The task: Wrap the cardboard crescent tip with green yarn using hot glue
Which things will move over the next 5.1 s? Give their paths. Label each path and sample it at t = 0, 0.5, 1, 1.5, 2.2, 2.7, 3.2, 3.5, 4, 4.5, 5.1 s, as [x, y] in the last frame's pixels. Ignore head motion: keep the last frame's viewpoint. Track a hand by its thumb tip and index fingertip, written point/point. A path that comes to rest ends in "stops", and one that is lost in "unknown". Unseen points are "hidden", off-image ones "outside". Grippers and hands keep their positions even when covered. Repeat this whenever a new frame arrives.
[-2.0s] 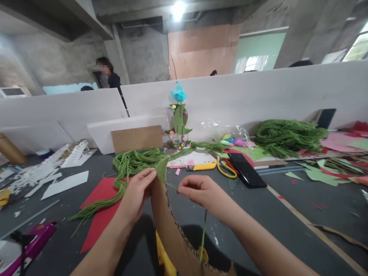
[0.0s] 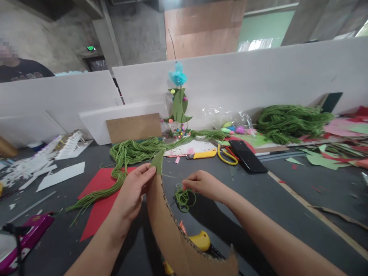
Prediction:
cardboard crescent with green tip: [171, 238] [178, 226] [183, 233] [189, 231] [149, 239] [144, 240] [160, 233] [164, 229] [162, 226] [184, 159] [165, 200]
single strand of green yarn: [184, 198] [183, 202] [183, 199] [185, 194] [187, 205] [188, 206] [169, 206] [159, 207] [171, 203] [183, 199] [184, 203]
left hand: [158, 167]/[159, 171] [167, 174]/[166, 175] [163, 173]/[166, 175] [162, 180]/[161, 174] [166, 194]/[172, 193] [167, 192]/[177, 192] [168, 173]/[168, 182] [167, 172]/[163, 189] [180, 202]/[187, 197] [156, 166]/[156, 179] [169, 179]/[166, 188]
right hand: [185, 183]/[184, 190] [169, 192]/[173, 185] [176, 181]/[180, 186] [178, 176]/[180, 180] [173, 187]/[178, 190] [175, 187]/[178, 182] [187, 177]/[192, 177] [185, 178]/[191, 178] [190, 178]/[194, 180] [214, 151]/[224, 159] [175, 176]/[179, 179]

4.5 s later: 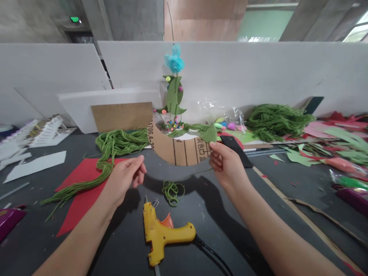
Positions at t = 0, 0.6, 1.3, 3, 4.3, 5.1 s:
cardboard crescent with green tip: [175, 151] [153, 193] [155, 201] [139, 185] stops
yellow hot glue gun: [163, 233] [163, 233] [163, 233] hidden [178, 178] [177, 178]
left hand: [145, 158]/[145, 171] [158, 172]/[154, 181] [160, 173]/[154, 187] [140, 160]/[141, 169] stops
right hand: [208, 144]/[217, 153] [164, 169]/[169, 172] [175, 174]/[177, 178] unknown

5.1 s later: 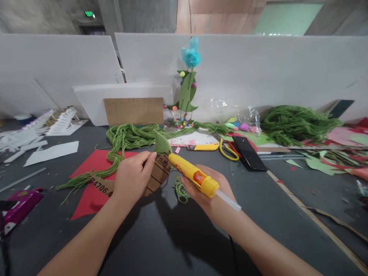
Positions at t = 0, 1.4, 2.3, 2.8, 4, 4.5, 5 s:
cardboard crescent with green tip: [152, 180] [163, 189] [168, 195] [168, 199] [168, 195] [167, 198] [165, 186]
yellow hot glue gun: [194, 176] [174, 223] stops
single strand of green yarn: [181, 191] [181, 191] [192, 192] [192, 192] [188, 195] [188, 193] [193, 194]
left hand: [154, 154]/[154, 163] [163, 164]/[157, 179] [169, 169]/[164, 181] [172, 172]/[162, 185] [173, 176]/[163, 182] [174, 174]/[164, 181] [182, 178]/[172, 176]
right hand: [183, 177]/[193, 187] [186, 173]/[188, 161] [193, 170]/[191, 172] [191, 174]/[190, 178] [188, 180]/[190, 184] [186, 178]/[185, 182] [189, 175]/[190, 179]

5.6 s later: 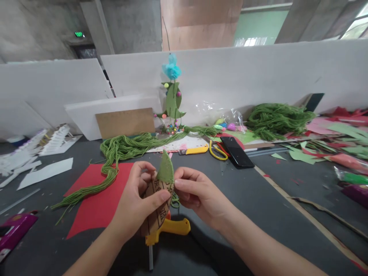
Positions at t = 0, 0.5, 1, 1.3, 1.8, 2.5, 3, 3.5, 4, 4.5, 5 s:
cardboard crescent with green tip: [156, 209] [160, 200] [152, 205] [152, 204] [156, 203] [168, 192] [175, 200] [177, 202] [178, 200] [178, 201] [181, 207]
single strand of green yarn: [175, 202] [181, 215] [172, 202] [172, 202] [169, 204] [180, 219] [173, 183] [197, 222] [196, 217] [198, 219] [207, 228]
left hand: [169, 187]/[154, 171] [176, 201]/[162, 187] [156, 185]/[156, 188] [159, 185]/[156, 190] [170, 203]/[158, 191] [158, 178]/[162, 173] [159, 186]/[163, 184] [154, 180]/[154, 182] [157, 184]/[151, 189] [157, 182]/[152, 189] [159, 179]/[154, 186]
right hand: [173, 181]/[178, 186] [171, 182]/[177, 186] [170, 187]/[172, 191] [170, 188]/[171, 191] [165, 191]/[172, 194] [163, 171]/[165, 177] [171, 177]/[174, 177] [172, 180]/[175, 181] [172, 179]/[175, 182] [172, 180]/[176, 183] [170, 180]/[173, 183]

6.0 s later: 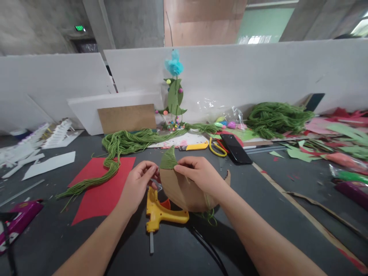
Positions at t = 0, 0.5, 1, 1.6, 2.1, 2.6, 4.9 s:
cardboard crescent with green tip: [185, 194] [192, 194] [186, 188] [160, 161] [156, 159] [174, 165] [173, 166]
single strand of green yarn: [207, 215] [211, 219] [204, 206] [184, 180] stops
left hand: [159, 166]/[158, 172] [160, 163]/[154, 176] [166, 172]/[165, 178] [144, 157]/[139, 165] [139, 155]/[137, 161] [154, 163]/[151, 170] [156, 165]/[151, 172]
right hand: [176, 167]/[178, 173] [178, 165]/[181, 173] [173, 169]/[175, 174] [178, 172]/[174, 164] [173, 226]/[164, 207] unknown

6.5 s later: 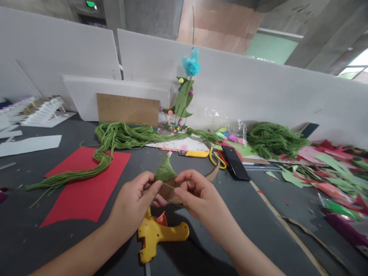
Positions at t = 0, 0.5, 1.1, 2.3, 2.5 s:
cardboard crescent with green tip: [175, 193] [188, 207] [188, 209] [191, 215] [191, 217]
single strand of green yarn: [170, 186] [187, 198] [189, 202] [184, 204] [182, 205]
left hand: [165, 181]/[164, 188] [168, 183]/[165, 192] [168, 187]/[164, 188] [171, 189]/[170, 192] [170, 191]/[170, 194]
right hand: [176, 188]/[177, 186] [186, 183]/[186, 186] [186, 185]/[182, 187] [186, 186]/[184, 194] [185, 188]/[183, 195]

